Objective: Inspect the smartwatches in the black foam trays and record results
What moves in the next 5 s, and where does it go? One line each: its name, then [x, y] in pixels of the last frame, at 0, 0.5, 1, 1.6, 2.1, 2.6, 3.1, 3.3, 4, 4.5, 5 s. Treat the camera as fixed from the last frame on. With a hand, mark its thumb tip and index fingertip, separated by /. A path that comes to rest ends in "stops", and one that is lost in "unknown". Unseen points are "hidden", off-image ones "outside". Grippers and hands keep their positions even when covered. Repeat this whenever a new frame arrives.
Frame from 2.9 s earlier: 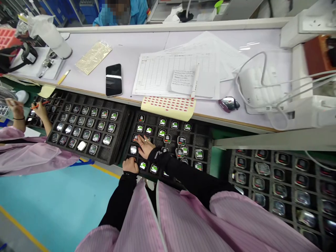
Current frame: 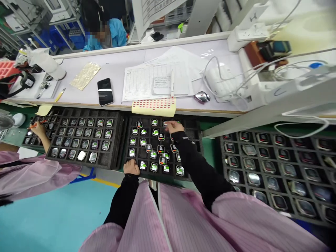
right hand: [168, 124]/[165, 123] [210, 172]/[205, 173] [210, 174]/[208, 172] [209, 174]/[206, 172] [209, 174]/[206, 172] [209, 174]/[206, 172] [209, 174]/[206, 172] [209, 174]/[205, 172] [209, 174]/[205, 172] [209, 174]/[206, 172] [180, 178]/[182, 167]

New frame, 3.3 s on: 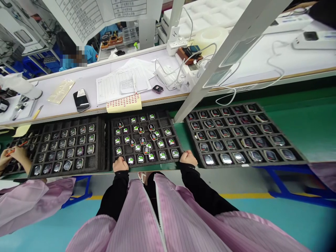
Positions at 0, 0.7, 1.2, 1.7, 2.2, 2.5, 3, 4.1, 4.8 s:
right hand: [186, 153]/[184, 153] [186, 154]/[184, 153] [187, 154]/[185, 153] [161, 161]/[161, 151] [156, 149]/[156, 138] [158, 144]/[161, 132] [155, 146]/[158, 134] [154, 137]/[157, 130] [152, 141]/[149, 133]

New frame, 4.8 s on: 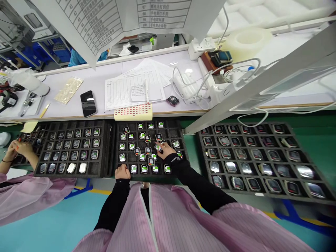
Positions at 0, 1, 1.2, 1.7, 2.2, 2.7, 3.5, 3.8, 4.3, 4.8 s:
orange-edged smartwatch: [159, 148] [172, 134] stops
orange-edged smartwatch: [151, 161] [151, 161] [151, 161] [151, 161] [152, 162] [137, 162] [132, 158] stops
right hand: [158, 151]/[156, 142] [170, 144]/[168, 137] [160, 154]/[157, 145] [158, 174]/[153, 162] [151, 166]/[150, 157] [137, 168]/[135, 159] [151, 160]/[148, 149] [156, 153]/[156, 143] [156, 140]/[161, 129] [151, 139]/[154, 129]

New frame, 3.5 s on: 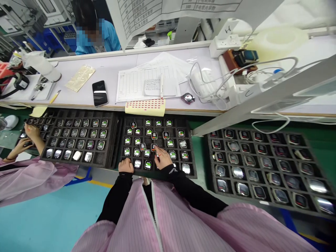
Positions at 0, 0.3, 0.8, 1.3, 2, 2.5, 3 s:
right hand: [156, 156]/[154, 145] [161, 150]/[163, 139] [163, 137]/[169, 126] [158, 135]/[162, 126] [133, 126]/[134, 116] [132, 130]/[131, 123] [129, 123]/[129, 119]

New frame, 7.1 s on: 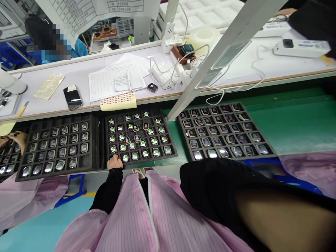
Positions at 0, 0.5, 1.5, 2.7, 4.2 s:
orange-edged smartwatch: [127, 141] [127, 141] [127, 141] [127, 141] [120, 125]

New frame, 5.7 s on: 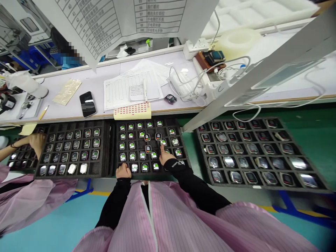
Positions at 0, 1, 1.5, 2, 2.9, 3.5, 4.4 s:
left hand: [126, 168]/[127, 168] [126, 168]/[126, 168] [126, 168]/[126, 167] [126, 166]/[126, 167] [125, 163]/[126, 163] [125, 167]/[125, 164] [216, 150]/[214, 143]
right hand: [161, 156]/[163, 144] [160, 157]/[162, 145] [160, 157]/[162, 145] [159, 156]/[162, 144] [188, 170]/[188, 162] [185, 172]/[189, 161] [234, 169]/[222, 160]

